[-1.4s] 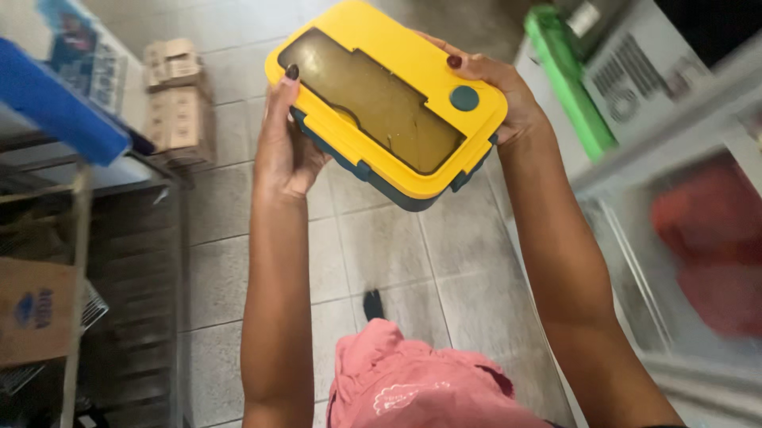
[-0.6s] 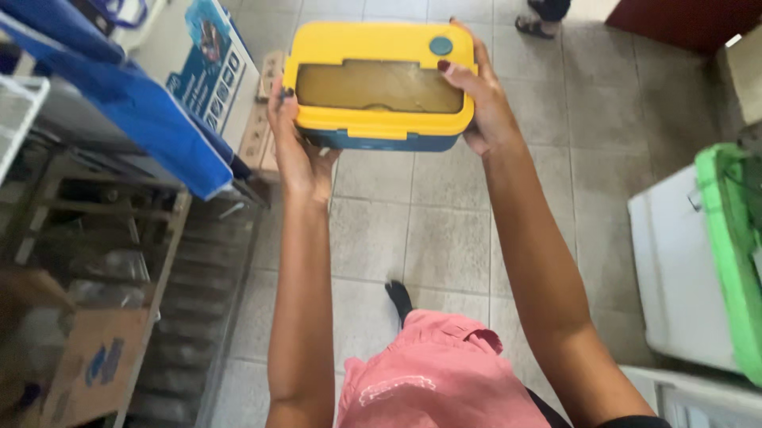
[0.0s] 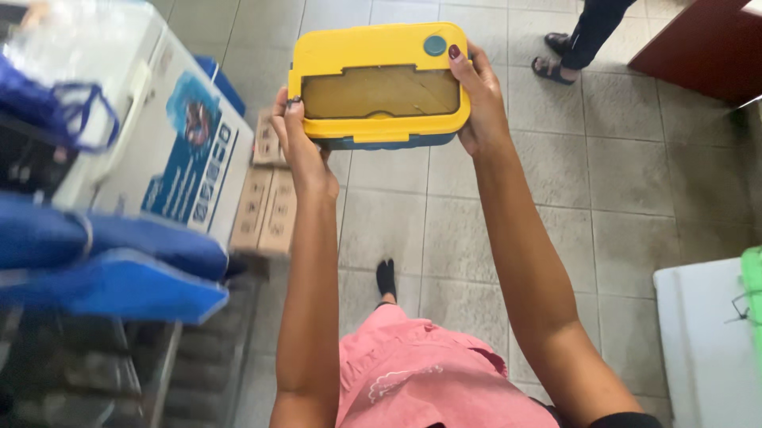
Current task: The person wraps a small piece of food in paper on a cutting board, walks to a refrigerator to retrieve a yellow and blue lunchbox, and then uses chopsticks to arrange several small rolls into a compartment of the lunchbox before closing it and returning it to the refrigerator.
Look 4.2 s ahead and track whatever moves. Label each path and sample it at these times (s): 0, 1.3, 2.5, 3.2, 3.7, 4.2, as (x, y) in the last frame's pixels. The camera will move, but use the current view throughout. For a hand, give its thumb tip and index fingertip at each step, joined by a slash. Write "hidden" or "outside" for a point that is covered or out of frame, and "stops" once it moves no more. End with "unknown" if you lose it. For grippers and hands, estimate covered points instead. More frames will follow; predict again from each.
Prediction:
dark blue lunchbox base: (380, 117) outside outside outside outside outside
yellow lunchbox lid: (379, 81) outside outside outside outside outside
left hand: (295, 108)/(285, 87) outside outside outside outside outside
right hand: (458, 53)/(453, 39) outside outside outside outside outside

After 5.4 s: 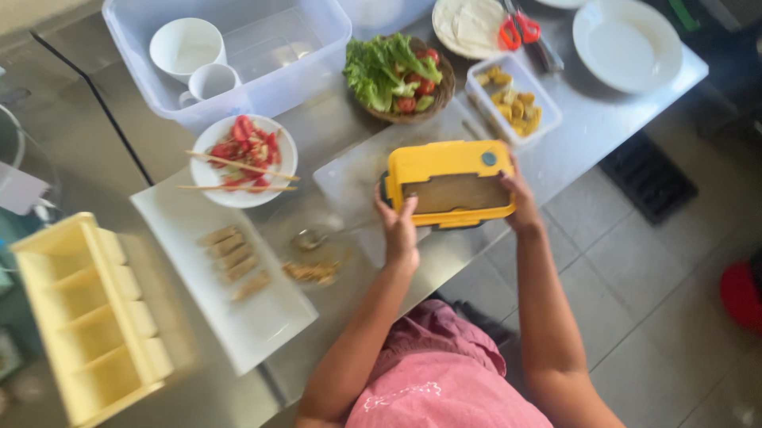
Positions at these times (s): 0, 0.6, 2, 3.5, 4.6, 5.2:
dark blue lunchbox base: (448, 196) (431, 177) (424, 169) stops
yellow lunchbox lid: (450, 181) (426, 166) (421, 166) (577, 84) (541, 102) (541, 102)
pair of wooden chopsticks: (240, 177) (240, 177) (240, 177) (240, 177) (240, 177) (214, 180)
left hand: (411, 199)/(382, 183) (411, 178)/(374, 163) (448, 205)/(464, 182) (528, 139)/(534, 99) (284, 247)/(244, 224) (239, 228)/(205, 198)
right hand: (507, 177)/(500, 145) (440, 136)/(434, 118) (445, 131)/(438, 128) (562, 113)/(572, 94) (287, 193)/(293, 162) (209, 170)/(206, 149)

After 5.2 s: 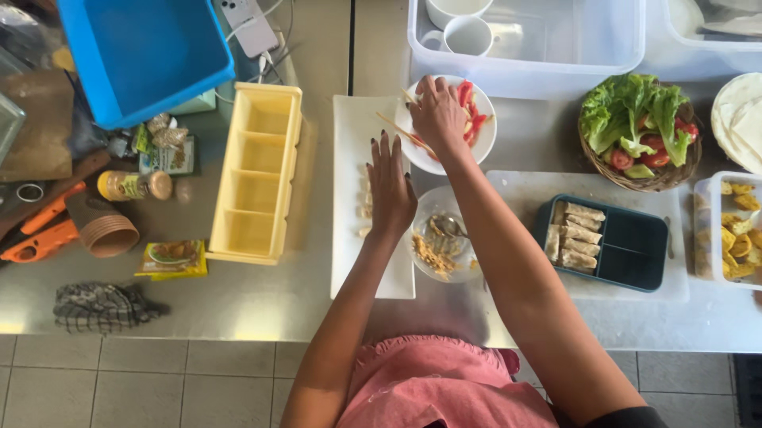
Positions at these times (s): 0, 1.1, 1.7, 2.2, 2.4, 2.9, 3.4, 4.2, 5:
pair of wooden chopsticks: (407, 124) (445, 121) (530, 158) (516, 165) (521, 172) (456, 188) (409, 224) (399, 261) (416, 276)
left hand: (401, 178)/(396, 138) (444, 143)/(429, 100) (497, 184)/(505, 182) (477, 195)/(472, 197) (472, 203)/(478, 203) (391, 183)/(392, 168) (398, 222)/(406, 196) (402, 253)/(413, 241) (383, 245)/(393, 227)
right hand: (408, 111)/(420, 92) (442, 95)/(446, 86) (526, 170)/(529, 163) (508, 181)/(493, 176) (494, 201)/(482, 195) (436, 198)/(429, 187) (392, 237)/(396, 230) (390, 258)/(396, 256) (399, 268)/(393, 263)

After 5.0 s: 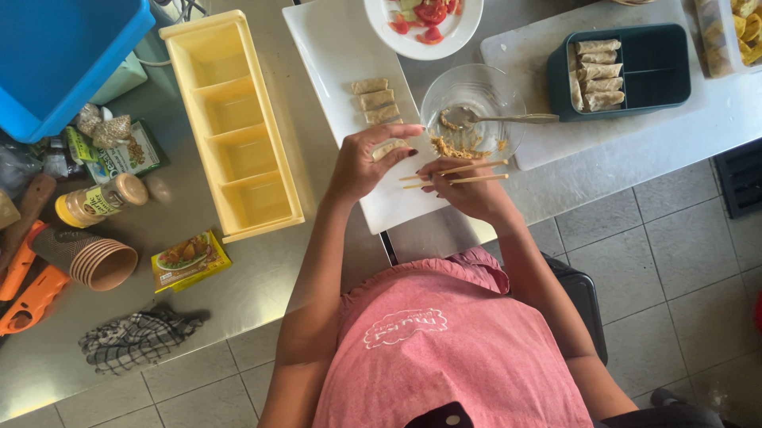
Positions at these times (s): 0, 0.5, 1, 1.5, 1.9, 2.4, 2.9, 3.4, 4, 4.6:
pair of wooden chopsticks: (455, 176) (436, 160) (436, 168) (433, 181) (438, 181) (568, 161) (648, 121) (632, 104) (653, 96) (676, 85)
small spring roll: (387, 150) (387, 150) (387, 150) (387, 145) (387, 140) (498, 94) (585, 84) (574, 89) stops
left hand: (414, 153)/(416, 131) (350, 158)/(360, 131) (354, 157)/(359, 132) (353, 155)/(358, 130) (357, 150)/(358, 128) (458, 114)/(457, 76) (560, 120)/(584, 72) (541, 112)/(555, 76) (541, 115)/(556, 82) (525, 122)/(545, 77)
right hand: (433, 175)/(424, 173) (419, 154)/(410, 149) (414, 164)/(410, 150) (410, 175)/(405, 162) (416, 171)/(414, 162) (535, 137)/(540, 125) (619, 101)/(624, 91) (606, 95)/(606, 86) (620, 88)/(621, 79) (633, 77)/(632, 64)

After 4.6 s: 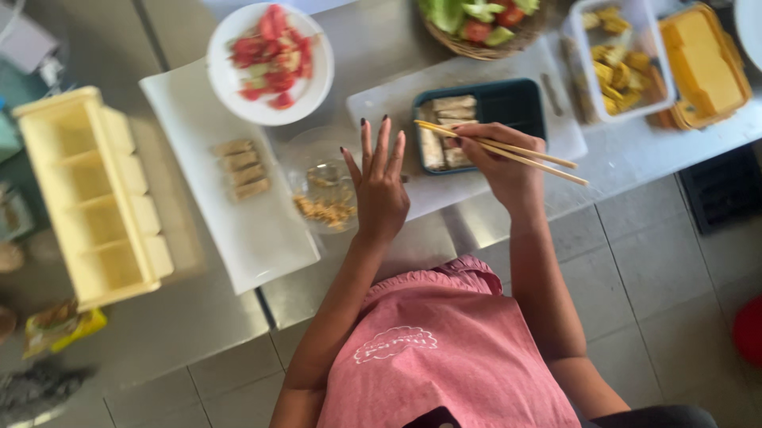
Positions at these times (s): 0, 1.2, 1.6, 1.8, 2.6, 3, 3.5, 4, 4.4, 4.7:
pair of wooden chopsticks: (500, 150) (265, 219) (282, 222) (292, 223) (287, 213) (280, 219) (280, 230) (328, 233) (548, 187) (567, 139)
small spring roll: (250, 189) (250, 189) (250, 189) (250, 189) (250, 189) (245, 188) (244, 185) (264, 171) (486, 119) (507, 107)
left hand: (388, 177)/(399, 134) (229, 229)/(216, 194) (241, 228)/(231, 195) (250, 227)/(241, 194) (246, 225)/(219, 193) (245, 223)/(219, 191) (241, 220)/(217, 188) (238, 207)/(217, 168) (392, 172)/(387, 125) (454, 156)/(452, 110)
right hand: (461, 142)/(458, 130) (255, 226)/(252, 220) (260, 223)/(258, 218) (269, 223)/(267, 218) (263, 203)/(254, 196) (256, 209)/(250, 193) (254, 215)/(252, 202) (294, 209)/(292, 198) (508, 158)/(513, 146) (536, 129)/(532, 117)

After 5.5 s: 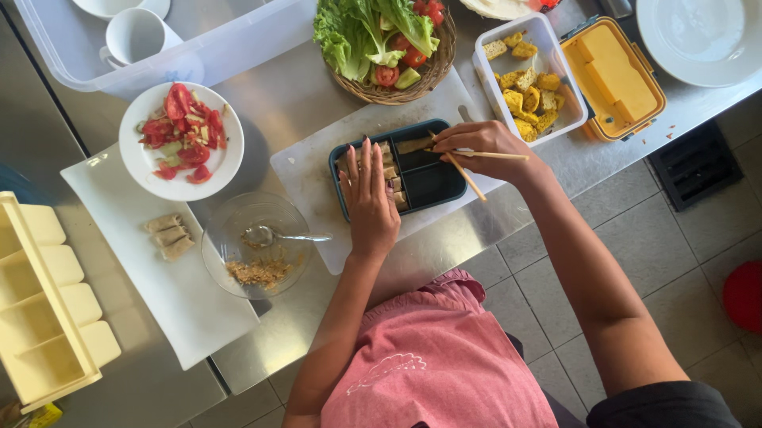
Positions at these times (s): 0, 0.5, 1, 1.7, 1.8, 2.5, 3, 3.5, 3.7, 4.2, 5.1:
pair of wooden chopsticks: (467, 163) (478, 152) (312, 222) (188, 291) (189, 293) (216, 292) (199, 269) (200, 274) (203, 274) (198, 271) (407, 237)
small spring roll: (177, 247) (177, 247) (177, 247) (177, 247) (177, 247) (177, 247) (177, 247) (174, 248) (177, 245) (171, 247) (357, 172)
left hand: (387, 185)/(374, 145) (385, 190)/(373, 149) (226, 269)/(193, 241) (149, 301)/(116, 277) (155, 297)/(126, 272) (169, 291)/(136, 268) (169, 266)/(119, 245) (164, 248)/(120, 225) (165, 251)/(122, 228) (159, 253)/(114, 229) (317, 216)/(291, 174)
right hand: (445, 158)/(438, 147) (444, 157)/(438, 148) (273, 232)/(261, 225) (178, 301)/(177, 291) (177, 302)/(176, 293) (195, 294)/(190, 289) (178, 272)/(174, 257) (180, 280)/(176, 262) (185, 276)/(179, 264) (177, 273)/(173, 267) (374, 212)/(375, 205)

